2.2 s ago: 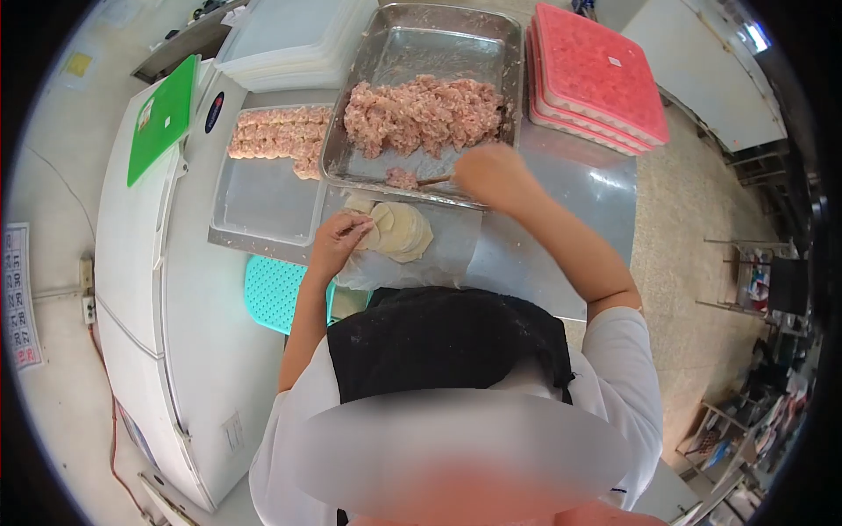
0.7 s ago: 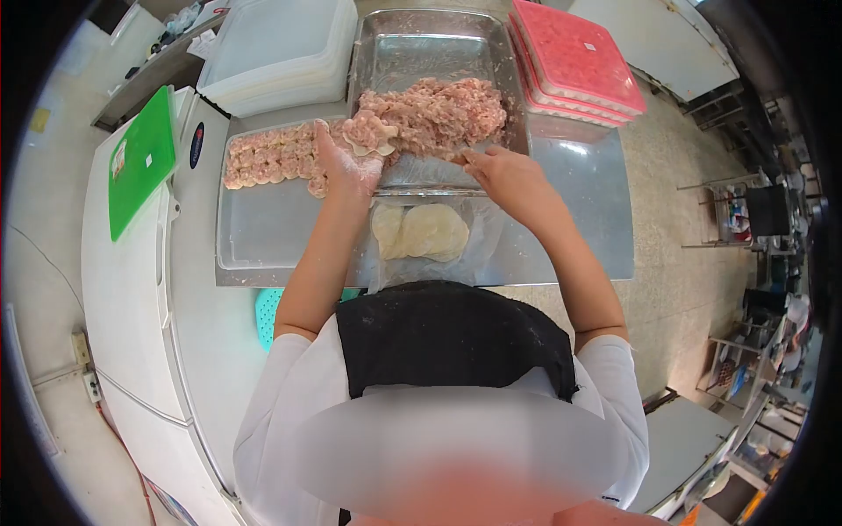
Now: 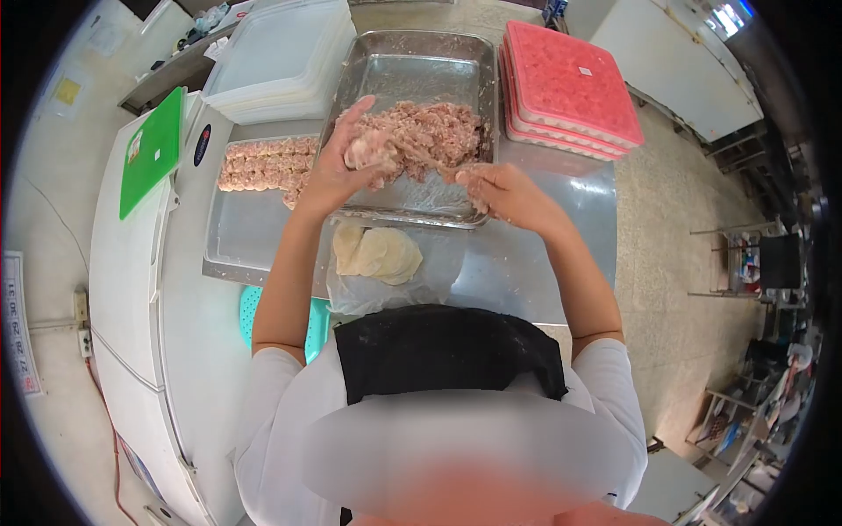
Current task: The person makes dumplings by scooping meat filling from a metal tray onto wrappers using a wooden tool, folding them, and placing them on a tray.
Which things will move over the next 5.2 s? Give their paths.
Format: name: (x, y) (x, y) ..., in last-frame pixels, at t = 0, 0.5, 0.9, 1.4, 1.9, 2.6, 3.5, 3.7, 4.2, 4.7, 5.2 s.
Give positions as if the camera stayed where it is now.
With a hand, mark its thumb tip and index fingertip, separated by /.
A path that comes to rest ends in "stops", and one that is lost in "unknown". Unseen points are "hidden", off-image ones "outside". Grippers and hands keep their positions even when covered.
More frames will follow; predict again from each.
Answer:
wooden filling spatula: (434, 168) (443, 146) (472, 149) (389, 184) (347, 215) (420, 239) (380, 203) (393, 203) (389, 176) (383, 179) (374, 193)
round dumpling wrapper: (370, 150) (377, 156) (370, 149) (350, 173) (261, 204) (282, 197) stops
round dumpling wrapper: hidden hidden hidden hidden hidden hidden (338, 235) (325, 244) (299, 213) (273, 177) (295, 192)
left hand: (389, 165)/(381, 113) (399, 172)/(389, 154) (392, 160)/(380, 121) (373, 194)/(367, 161) (265, 232)/(261, 195) (283, 205)/(274, 178) (331, 242)/(333, 233) (312, 236)/(326, 228) (296, 219)/(298, 212) (262, 176)/(270, 167) (274, 182)/(287, 175)
right hand: (465, 180)/(459, 180) (466, 162)/(457, 149) (491, 155)/(489, 145) (440, 199)/(440, 177) (358, 243)/(364, 223) (430, 273)/(430, 270) (402, 204)/(384, 199) (417, 197)/(408, 199) (400, 184)/(405, 188) (404, 191)/(404, 186) (397, 206)/(397, 200)

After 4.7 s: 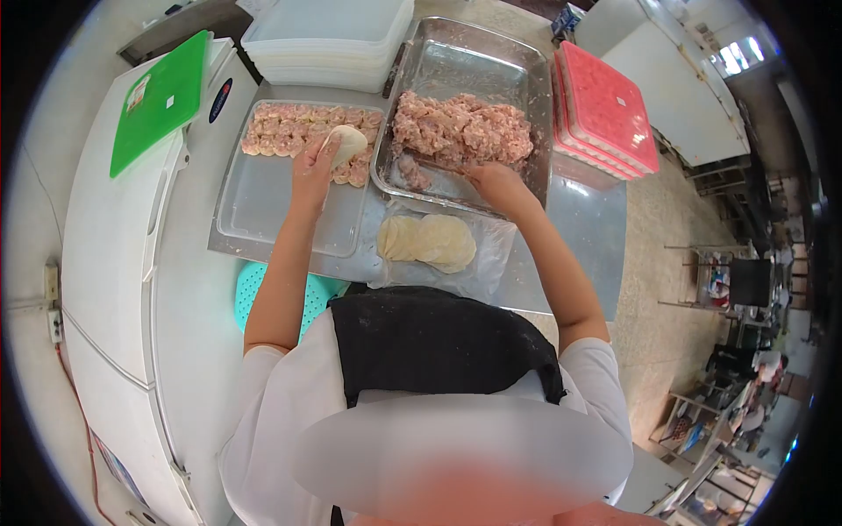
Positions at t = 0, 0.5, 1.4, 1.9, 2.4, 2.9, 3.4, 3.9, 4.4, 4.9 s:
wooden filling spatula: (447, 167) (449, 180) (519, 164) (542, 155) (518, 154) (511, 187) (431, 188) (471, 204) (479, 204) (491, 161)
round dumpling wrapper: (345, 143) (363, 165) (459, 143) (499, 146) (461, 143) (481, 174) (369, 171) (269, 187) (308, 167) (311, 167)
left hand: (335, 140)/(339, 131) (343, 149)/(353, 145) (415, 118)/(452, 113) (519, 164)/(511, 113) (486, 153)/(470, 141) (504, 198)/(503, 169) (392, 205)/(382, 174) (274, 198)/(266, 174) (315, 172)/(302, 142) (429, 242)/(430, 220)
right hand: (470, 182)/(466, 177) (475, 197)/(468, 190) (551, 182)/(546, 171) (579, 176)/(565, 164) (547, 172)/(541, 158) (548, 210)/(536, 198) (473, 219)/(466, 195) (489, 243)/(483, 235) (501, 248)/(497, 241) (499, 169)/(508, 169)

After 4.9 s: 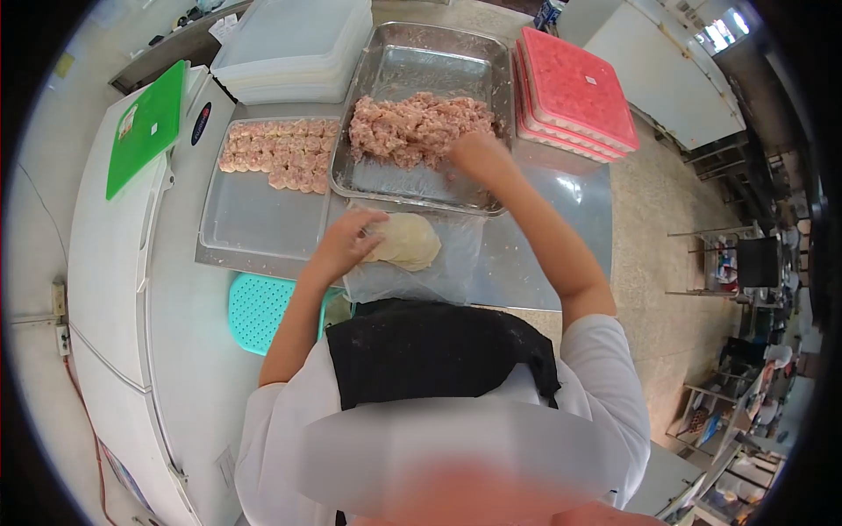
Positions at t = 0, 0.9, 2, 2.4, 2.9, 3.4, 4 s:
wooden filling spatula: (447, 154) (425, 164) (404, 148) (446, 155) (472, 137) (475, 157) (423, 165)
round dumpling wrapper: (401, 239) (340, 211) (369, 130) (394, 136) (403, 138) (427, 148) (348, 166)
left hand: (382, 239)/(381, 218) (325, 201)/(331, 189) (327, 107)/(369, 109) (410, 138)/(399, 83) (420, 146)/(409, 138) (450, 162)/(440, 129) (365, 187)/(353, 153)
right hand: (456, 161)/(467, 161) (446, 165)/(458, 166) (437, 177)/(440, 160) (482, 177)/(471, 181) (503, 153)/(498, 140) (519, 175)/(506, 163) (465, 191)/(459, 173)

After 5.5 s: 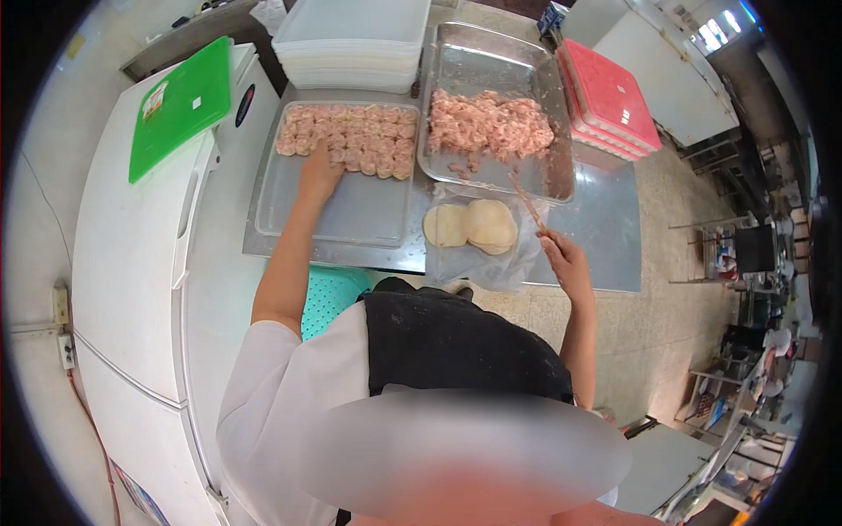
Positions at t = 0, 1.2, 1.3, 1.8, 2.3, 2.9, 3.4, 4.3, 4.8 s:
wooden filling spatula: (530, 208) (557, 187) (563, 179) (542, 172) (497, 175) (525, 151) (573, 147) (564, 145) (544, 161)
round dumpling wrapper: (489, 224) (505, 216) (486, 199) (436, 157) (403, 153) (486, 128) (532, 123) (519, 127) (493, 144)
left hand: (342, 165)/(323, 137) (500, 204)/(496, 203) (486, 189)/(487, 186) (427, 148)/(427, 140) (395, 144)/(389, 133) (454, 100)/(487, 101) (551, 135)/(527, 104) (541, 141)/(522, 122) (518, 169)/(503, 146)
right hand: (545, 240)/(542, 232) (575, 191)/(575, 192) (580, 173)/(581, 175) (563, 180)/(565, 191) (516, 176)/(521, 184) (555, 173)/(551, 159) (592, 158)/(578, 155) (586, 152)/(579, 143) (582, 177)/(576, 162)

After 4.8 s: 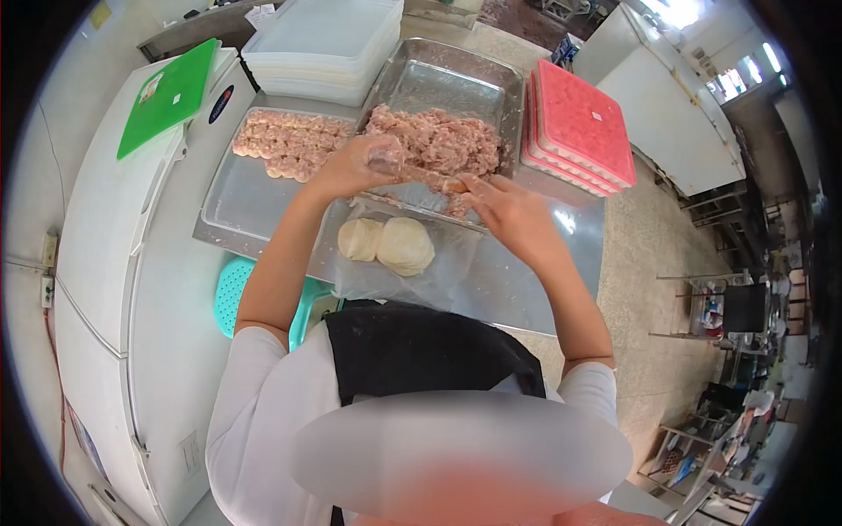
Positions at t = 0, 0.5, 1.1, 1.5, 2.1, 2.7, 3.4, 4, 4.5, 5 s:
wooden filling spatula: (432, 178) (359, 180) (440, 230) (488, 201) (455, 209) (462, 182) (415, 196) (422, 165) (446, 164) (474, 177)
round dumpling wrapper: (384, 159) (261, 165) stops
round dumpling wrapper: hidden hidden hidden (405, 241) (408, 241) (360, 207) (309, 170) (381, 141) (399, 133) (429, 158)
left hand: (403, 185)/(398, 161) (274, 187)/(277, 165) (265, 170)/(252, 144) (270, 185)/(266, 150) (407, 253)/(410, 240) (359, 192)/(362, 183) (288, 156)/(300, 148) (345, 112)/(383, 110) (378, 100)/(409, 105) (465, 182)/(468, 157)
right hand: (476, 198)/(476, 181) (385, 208)/(387, 190) (447, 271)/(445, 263) (517, 214)/(523, 222) (476, 222)/(477, 224) (487, 202)/(490, 204) (428, 195)/(442, 200) (443, 185)/(447, 175) (485, 190)/(479, 173) (499, 196)/(486, 182)

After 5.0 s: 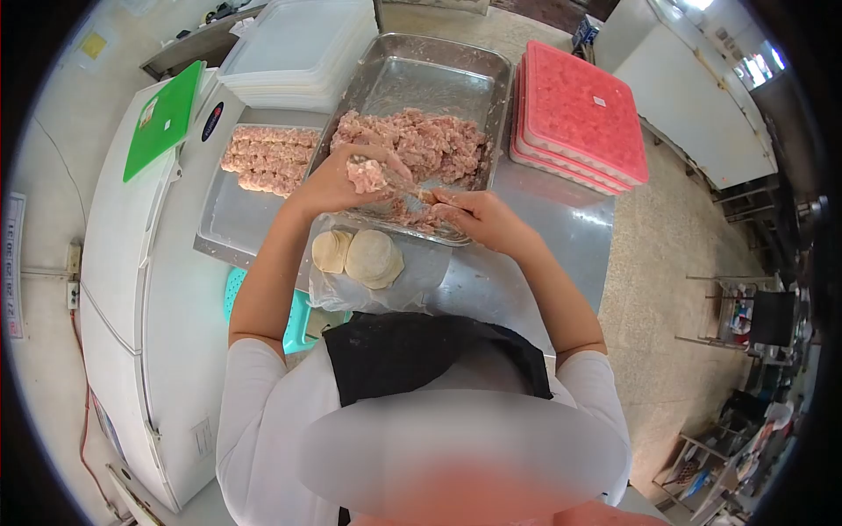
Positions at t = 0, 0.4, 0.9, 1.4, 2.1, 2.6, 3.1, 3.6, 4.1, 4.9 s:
wooden filling spatula: (416, 192) (411, 162) (385, 191) (300, 191) (403, 255) (354, 193) (427, 225) (416, 208) (417, 198) (342, 190)
round dumpling wrapper: (368, 174) (367, 156) (358, 168) (292, 176) (240, 183) (244, 174) (235, 181) stops
round dumpling wrapper: hidden hidden hidden hidden (379, 254) (379, 254) (379, 254) (368, 250) (307, 209) (333, 159)
left hand: (393, 202)/(399, 172) (392, 173)/(385, 158) (364, 197)/(367, 149) (276, 210)/(276, 178) (227, 197)/(217, 175) (237, 184)/(228, 156) (359, 266)/(363, 243) (355, 249)/(358, 247) (289, 202)/(300, 192) (290, 142)/(327, 137)
right hand: (443, 212)/(433, 196) (453, 175)/(446, 161) (422, 215)/(416, 201) (333, 226)/(332, 203) (406, 290)/(409, 283) (377, 235)/(387, 236) (453, 233)/(457, 237) (447, 213)/(452, 216) (448, 197)/(461, 202) (363, 212)/(373, 197)

